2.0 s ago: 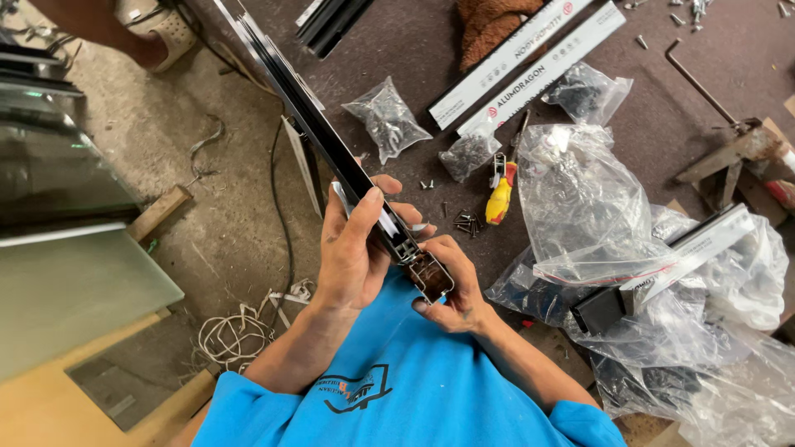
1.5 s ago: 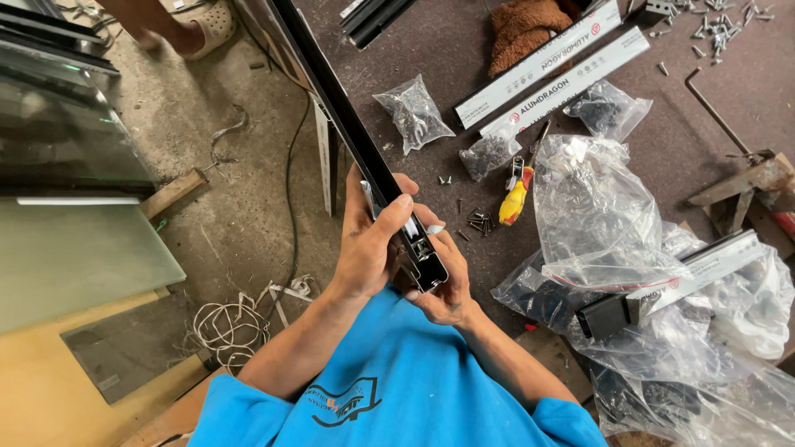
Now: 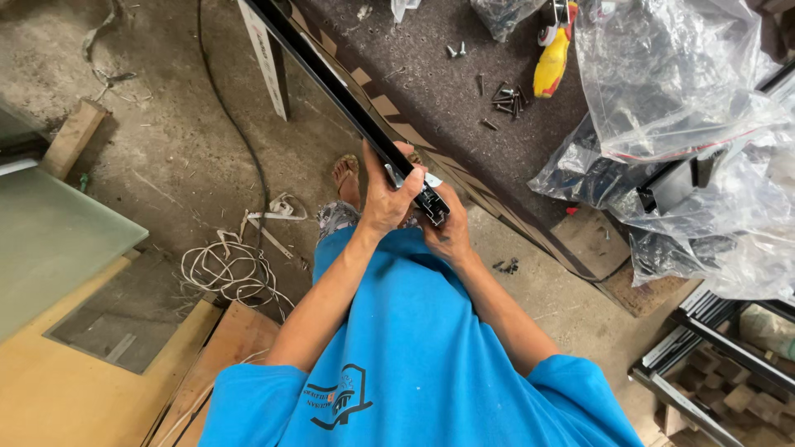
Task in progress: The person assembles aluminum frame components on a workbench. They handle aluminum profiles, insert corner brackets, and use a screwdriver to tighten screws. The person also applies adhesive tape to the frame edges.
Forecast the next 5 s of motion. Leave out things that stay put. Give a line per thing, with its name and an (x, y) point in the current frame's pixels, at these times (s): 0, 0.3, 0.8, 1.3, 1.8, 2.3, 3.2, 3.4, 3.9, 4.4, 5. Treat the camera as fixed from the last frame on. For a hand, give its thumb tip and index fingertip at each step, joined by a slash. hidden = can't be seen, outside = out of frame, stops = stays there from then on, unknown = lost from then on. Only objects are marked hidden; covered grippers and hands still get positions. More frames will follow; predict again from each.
black aluminum frame with white protective film: (338, 89) (346, 80) (290, 65) (299, 46) outside outside outside outside outside outside outside
black corner bracket block: hidden hidden hidden hidden hidden hidden hidden (757, 274) outside outside (561, 128)
large clear plastic bag of black brackets: (720, 246) (720, 246) (720, 246) (720, 246) (720, 246) (682, 230) (700, 238) (711, 241) (786, 227) stops
left hand: (424, 163)/(387, 119) (427, 149)/(408, 120) (328, 122)/(356, 113) (304, 117)/(341, 116) (294, 68)/(348, 92) (300, 14)/(329, 40) (385, 44)/(414, 49) (332, 50)/(382, 59) (301, 31)/(350, 39) (350, 53)/(391, 50) (467, 52)/(479, 71)
right hand: (414, 207)/(423, 169) (411, 200)/(415, 167) (371, 228)/(396, 185) (346, 238)/(382, 198) outside (702, 246)/(701, 229) (717, 253)/(725, 254) (741, 261)/(778, 259) outside outside (554, 159)/(588, 108)

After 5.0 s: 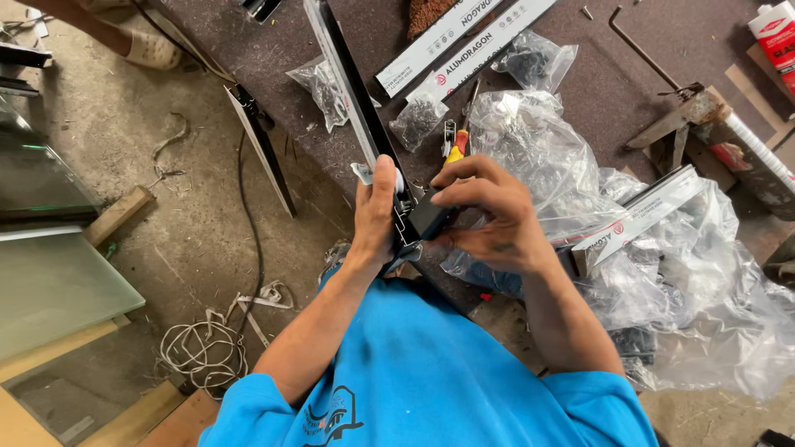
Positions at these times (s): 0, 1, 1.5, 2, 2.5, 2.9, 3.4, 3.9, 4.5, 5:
black aluminum frame with white protective film: (358, 112) (364, 111) (363, 117) (319, 72) (306, 80) (283, 76) (271, 91) (259, 97) (215, 114) (150, 119)
black corner bracket block: (429, 216) (413, 226) (396, 227) hidden hidden hidden hidden (337, 209) (271, 244) (213, 244)
left hand: (381, 163)/(398, 179) (381, 169)/(397, 183) (362, 171)/(385, 173) (354, 136)/(375, 145) (347, 105)/(365, 118) (327, 96)/(346, 107) (313, 115)/(333, 121) (291, 156)/(319, 163) (226, 182)/(277, 169) (156, 181)/(227, 171)
right hand: (434, 243)/(439, 200) (425, 252)/(412, 240) (394, 255)/(393, 241) (572, 280)/(582, 257) (347, 225)/(347, 194) (341, 226)/(348, 193) (333, 234)/(338, 193) (340, 238)/(352, 189) (303, 271)/(321, 207) (449, 212)/(442, 198)

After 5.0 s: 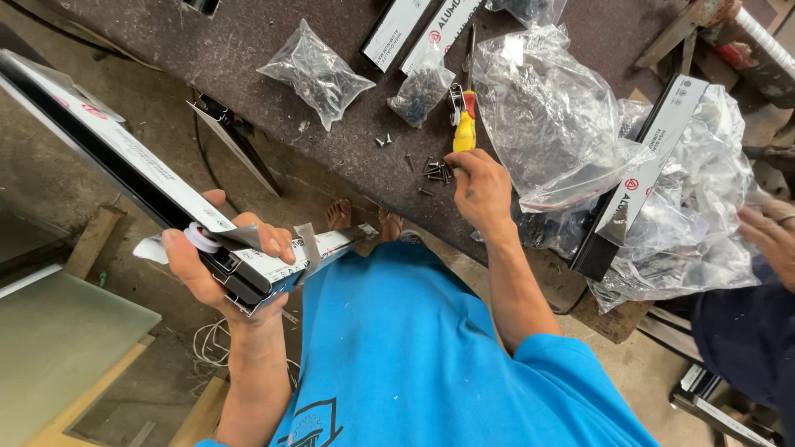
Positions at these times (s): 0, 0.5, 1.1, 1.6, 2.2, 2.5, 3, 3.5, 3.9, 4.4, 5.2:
black aluminum frame with white protective film: (124, 174) (124, 154) (85, 118) (90, 113) (41, 166) (29, 180) outside outside outside outside outside
yellow and red screwdriver: (467, 114) (467, 114) (467, 114) (467, 114) (465, 116) (476, 112) (374, 265) (354, 267) (353, 271) (357, 269) (355, 290)
black corner bracket block: (246, 286) (263, 227) (224, 199) (244, 203) (190, 253) (192, 247) (189, 235) (182, 251) (192, 244) (192, 259) (182, 288)
small dark screw: hidden (430, 157) (275, 230) (268, 230) (258, 237) (253, 240) (246, 245) (221, 255) (223, 248) (221, 262) (219, 283)
left hand: (164, 244)/(227, 201) (170, 197)/(214, 162) (121, 170)/(187, 132) (139, 169)/(198, 133) (97, 232)/(165, 187) (92, 234)/(146, 180) (68, 241)/(110, 196) (60, 262)/(106, 221) (69, 259)/(112, 229) (75, 279)/(123, 248) (59, 323)/(111, 278)
right hand: (457, 170)/(447, 157) (425, 159)/(430, 147) (270, 233)/(282, 224) (265, 246)/(282, 218) (434, 144)/(459, 116) (479, 121)/(488, 89) (400, 294)/(392, 264) (377, 290)/(362, 265) (375, 289)/(359, 277) (384, 286)/(359, 257) (389, 289)/(358, 298)

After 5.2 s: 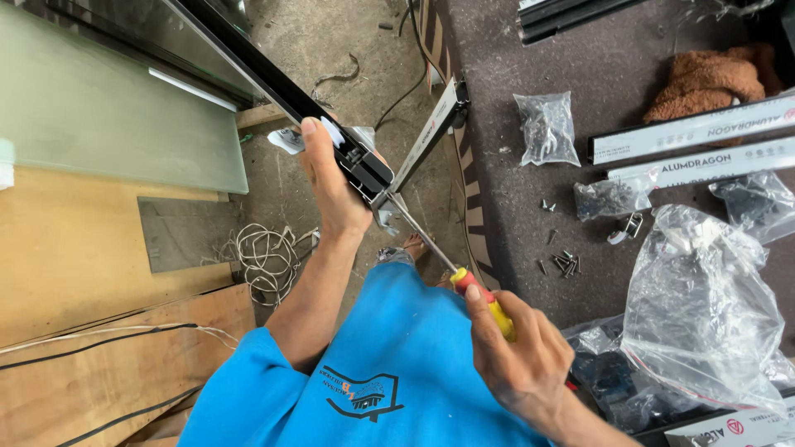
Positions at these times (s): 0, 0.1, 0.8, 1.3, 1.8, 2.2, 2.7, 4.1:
black aluminum frame with white protective film: (273, 84) (273, 87) (275, 104) (301, 131) (286, 150) (222, 135) (199, 119) (222, 66)
yellow and red screwdriver: (467, 283) (474, 287) (503, 309) (479, 333) (456, 326) (403, 309) (363, 294) (368, 269)
black corner bracket block: (370, 175) (367, 176) (367, 208) (410, 262) (399, 275) (344, 247) (305, 224) (324, 237)
left hand: (309, 127)/(345, 132) (305, 126)/(339, 139) (306, 156)/(342, 142) (359, 215)/(368, 179) (345, 232)/(357, 191) (281, 206)/(305, 170) (253, 179)/(276, 161) (286, 189)/(315, 172)
right hand: (485, 309)/(472, 287) (493, 314)/(474, 290) (491, 333)/(489, 284) (487, 358)/(478, 320) (473, 343)/(473, 316) (431, 324)/(445, 305) (404, 322)/(403, 294) (395, 250)/(389, 244)

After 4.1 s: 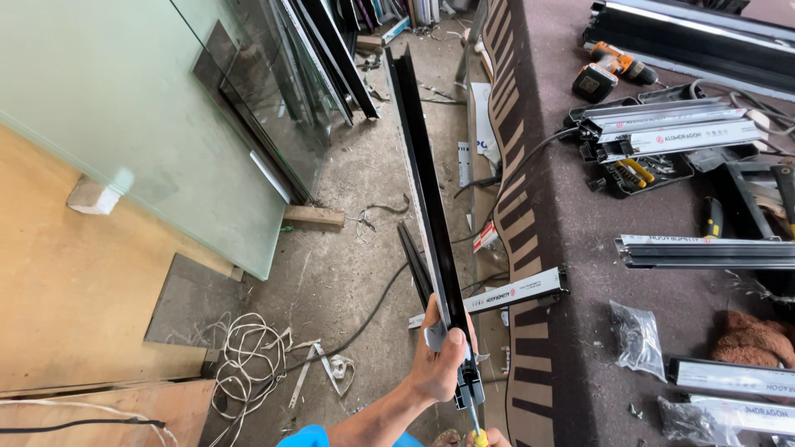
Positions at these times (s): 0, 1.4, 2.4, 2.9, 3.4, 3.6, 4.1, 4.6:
black aluminum frame with white protective film: (429, 217) (386, 176) (384, 170) (394, 195) (392, 212) (388, 207) (380, 218) (383, 220)
yellow and red screwdriver: (478, 435) (454, 429) (476, 409) (469, 429) (456, 433) (467, 409) (456, 429) (435, 441)
black corner bracket block: (471, 392) (427, 338) (443, 338) (433, 350) (417, 344) (427, 327) (416, 348) (398, 351)
left hand: (456, 336)/(462, 321) (405, 270)/(428, 265) (416, 270)/(439, 258) (413, 278)/(436, 271) (407, 271)/(421, 272) (404, 257)/(421, 256) (400, 275)/(416, 274) (395, 275)/(409, 282)
right hand: (475, 412)/(467, 402) outside/(443, 426) (461, 443)/(479, 420) outside/(468, 431) outside/(443, 446) outside/(466, 425) outside/(456, 437) (453, 446)/(422, 435)

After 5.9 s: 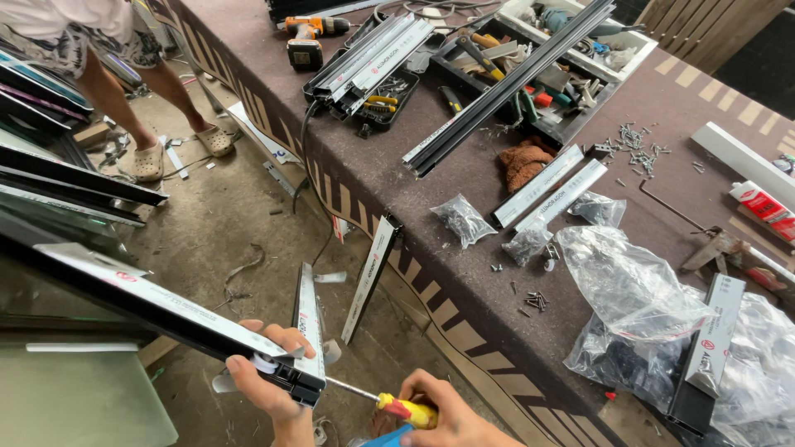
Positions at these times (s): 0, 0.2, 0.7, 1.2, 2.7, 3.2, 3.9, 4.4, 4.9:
black aluminum frame with white protective film: (155, 308) (157, 304) (152, 301) (152, 293) (148, 314) (178, 382) (357, 353) (304, 345) (307, 357)
yellow and red screwdriver: (393, 405) (394, 400) (394, 394) (389, 392) (387, 423) (508, 353) (556, 303) stops
black corner bracket block: (306, 387) (319, 381) (315, 372) (307, 364) (290, 392) hidden hidden hidden hidden
left hand: (234, 356)/(262, 324) (247, 349)/(269, 320) (246, 344)/(269, 317) (234, 337)/(259, 309) (221, 361)/(253, 333) (153, 363)/(180, 337) (297, 411)/(323, 389) (255, 419)/(253, 369) (321, 359)/(337, 355)
right hand: (407, 434)/(407, 406) (407, 412)/(402, 394) (407, 419)/(401, 396) (401, 411)/(399, 372) (401, 429)/(383, 421) (503, 389)/(500, 370) (449, 317)/(459, 276) (391, 366)/(404, 345) (520, 279)/(533, 264)

